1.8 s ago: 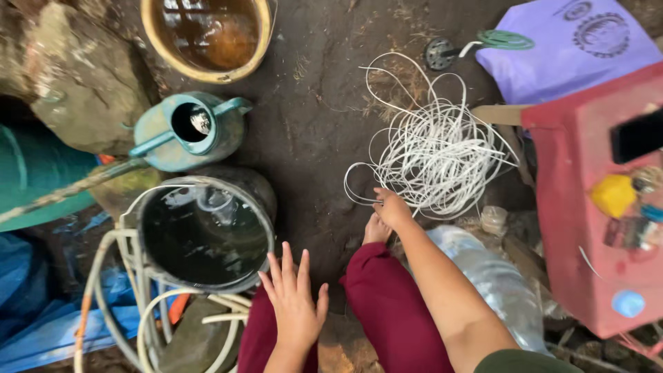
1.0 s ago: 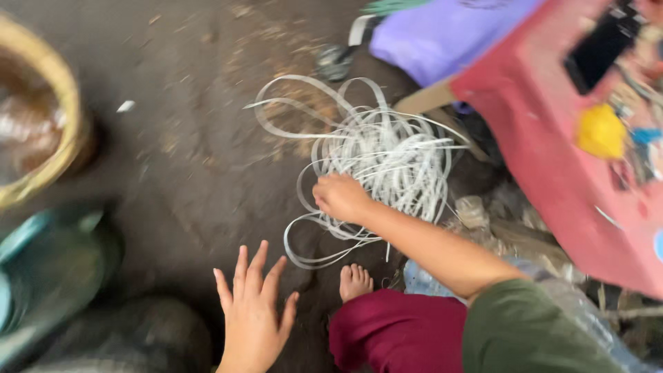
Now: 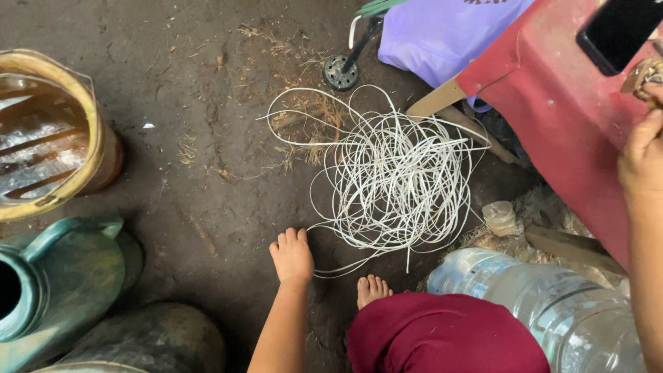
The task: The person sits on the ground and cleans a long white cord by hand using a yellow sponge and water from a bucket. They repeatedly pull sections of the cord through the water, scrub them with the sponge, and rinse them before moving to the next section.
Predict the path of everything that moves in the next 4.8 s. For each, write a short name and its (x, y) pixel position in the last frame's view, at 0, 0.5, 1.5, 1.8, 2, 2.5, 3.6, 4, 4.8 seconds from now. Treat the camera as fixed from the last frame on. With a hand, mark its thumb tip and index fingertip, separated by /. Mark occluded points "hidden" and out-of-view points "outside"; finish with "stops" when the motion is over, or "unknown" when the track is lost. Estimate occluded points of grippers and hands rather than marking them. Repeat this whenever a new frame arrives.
long white cord: (399, 184) (410, 168) (453, 263) (476, 265) (483, 260) (496, 252) (536, 243) (531, 251) (537, 250)
yellow sponge: (496, 176) (359, 222) (252, 253) (305, 252) (292, 282) (351, 243) (309, 312) (274, 334) (279, 320)
left hand: (303, 243)/(302, 231) (326, 238)/(319, 240) (154, 278)/(154, 278) (216, 255)/(204, 246) (272, 245)/(234, 202) (298, 229)/(310, 221) (305, 237)/(314, 241) (321, 251)/(342, 242) (324, 255)/(348, 242)
right hand: (649, 114)/(635, 95) (357, 242)/(348, 220) (366, 182)/(374, 179) (385, 193)/(396, 194) (373, 223)/(385, 222) (417, 134)/(418, 144) (387, 207)/(386, 201) (335, 254)/(329, 234) (368, 203)/(371, 201)

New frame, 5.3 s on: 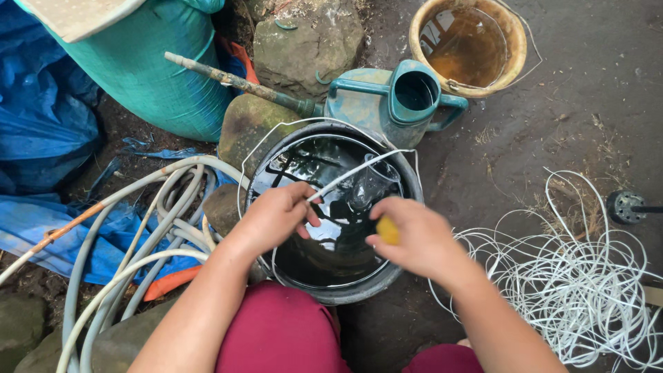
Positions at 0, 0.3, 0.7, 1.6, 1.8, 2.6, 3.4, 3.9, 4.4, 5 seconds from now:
long white cord: (565, 290) (563, 287) (568, 290) (566, 291) (566, 291) (570, 283) (590, 287) (568, 292) (569, 289) (566, 287)
yellow sponge: (387, 229) (338, 244) (332, 235) (317, 210) (319, 208) (400, 190) (421, 193) (423, 196) (418, 193) (416, 200)
black bucket with wire handle: (335, 212) (335, 212) (335, 212) (335, 212) (335, 212) (335, 212) (338, 210) (337, 214) (334, 220) (327, 224)
left hand: (306, 203)/(318, 201) (299, 204)/(305, 208) (305, 208)/(306, 207) (311, 209)/(319, 214) (312, 207)/(316, 208) (286, 193)/(289, 193) (265, 199)/(242, 194) (256, 184)/(247, 203) (252, 195)/(249, 208) (249, 200)/(244, 213)
right hand: (370, 241)/(376, 216) (334, 259)/(331, 224) (351, 252)/(338, 232) (323, 224)/(310, 190) (322, 216)/(325, 203) (405, 201)/(405, 189) (403, 200)/(413, 195) (406, 200)/(418, 196) (404, 198)/(414, 191) (401, 203)/(414, 195)

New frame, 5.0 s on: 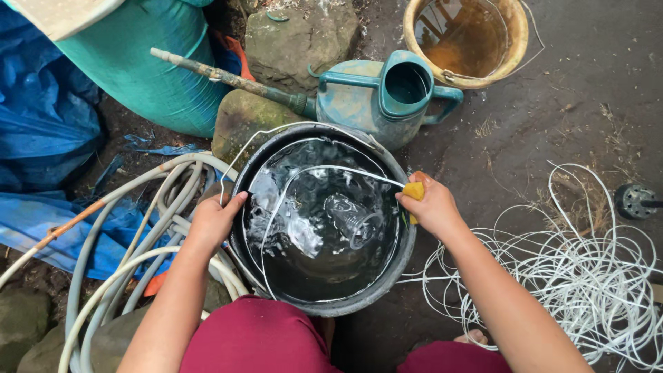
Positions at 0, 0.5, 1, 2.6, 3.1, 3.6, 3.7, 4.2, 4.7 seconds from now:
long white cord: (568, 282) (569, 283) (584, 292) hidden hidden (547, 275) (567, 279) (580, 285) (564, 282)
yellow sponge: (413, 193) (420, 189) (366, 219) (639, 332) outside outside outside (354, 225) (341, 233)
black bucket with wire handle: (321, 219) (321, 217) (338, 205) stops
clear plastic cup: (352, 220) (352, 220) hidden (609, 269) outside outside hidden hidden hidden
left hand: (243, 195)/(240, 208) (242, 195)/(231, 203) (335, 225)/(340, 198) unknown
right hand: (397, 197)/(411, 187) (399, 194)/(424, 174) (353, 234)/(353, 200) (616, 323)/(632, 310) outside outside outside (362, 237)/(353, 200) (341, 232)/(342, 219)

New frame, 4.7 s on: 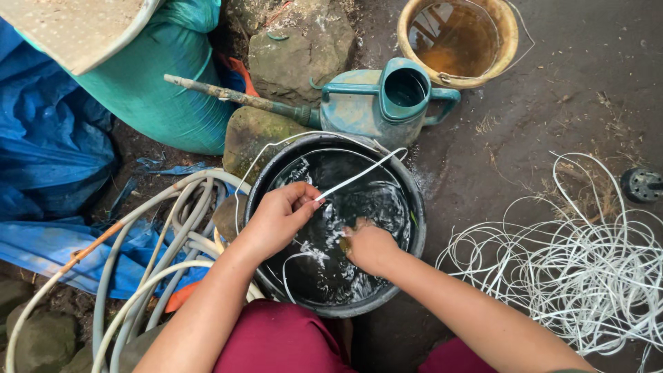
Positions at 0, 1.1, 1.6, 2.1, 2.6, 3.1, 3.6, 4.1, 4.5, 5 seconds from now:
long white cord: (570, 275) (585, 265) (586, 257) (556, 261) (555, 267) (559, 263) (610, 256) (591, 261) (583, 265) (589, 267)
yellow sponge: (345, 245) (344, 225) (406, 229) (477, 168) (559, 133) (602, 108) (460, 172) (375, 250) (381, 255) (399, 293)
left hand: (316, 205)/(318, 204) (325, 218)/(326, 216) (358, 237)/(354, 241) (337, 236)/(336, 246) (286, 222)/(289, 229) (276, 223)/(280, 231) (290, 200)/(294, 204) (333, 201)/(356, 210) (325, 188)/(329, 209) (248, 172)/(260, 187)
right hand: (345, 244)/(345, 230) (345, 220)/(333, 201) (397, 215)/(390, 205) (483, 158)/(477, 159) (556, 136)/(552, 129) (596, 119)/(585, 114) (432, 176)/(430, 171) (363, 247)/(361, 237) (366, 247)/(361, 253) (380, 289)/(378, 292)

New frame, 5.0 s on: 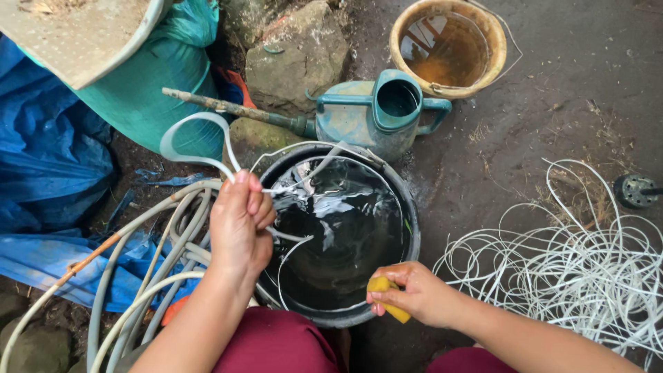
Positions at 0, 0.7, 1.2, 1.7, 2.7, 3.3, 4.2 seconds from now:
yellow sponge: (387, 296) (332, 239) (347, 242) (345, 223) (331, 281) stops
left hand: (245, 174)/(256, 189) (300, 174)/(315, 176) (296, 168)/(315, 181) (316, 195)/(324, 209) (281, 168)/(325, 171) (280, 171)/(315, 171) (276, 171)/(304, 146)
right hand: (371, 294)/(370, 297) (321, 245)/(327, 204) (334, 238)/(331, 232) (351, 234)/(345, 207) (374, 200)/(366, 195) (349, 194)/(339, 198) (278, 221)/(284, 176)

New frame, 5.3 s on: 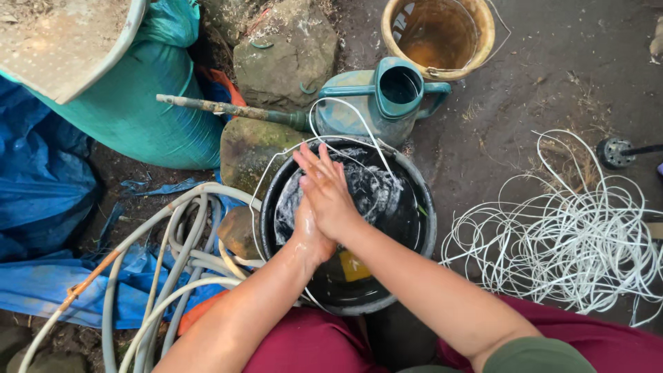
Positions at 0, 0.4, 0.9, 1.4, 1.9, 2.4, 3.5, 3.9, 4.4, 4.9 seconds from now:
yellow sponge: (354, 265) (354, 265) (354, 265) (354, 265) (354, 265) (354, 265) (354, 265) (354, 265) (333, 271) (347, 231)
left hand: (307, 188)/(326, 173) (288, 180)/(329, 170) (286, 191)/(311, 191) (305, 189)/(325, 179) (345, 191)/(346, 199) (324, 186)/(339, 189) (287, 181)/(305, 165) (301, 182)/(321, 193) (319, 174)/(317, 169) (327, 155)/(326, 150)
right hand: (299, 182)/(289, 157) (299, 193)/(292, 172) (336, 178)/(331, 187) (317, 183)/(300, 174) (324, 199)/(313, 168) (318, 223)/(313, 173) (314, 210)/(299, 185) (316, 180)/(310, 175) (328, 273)/(329, 247) (341, 242)/(341, 231)

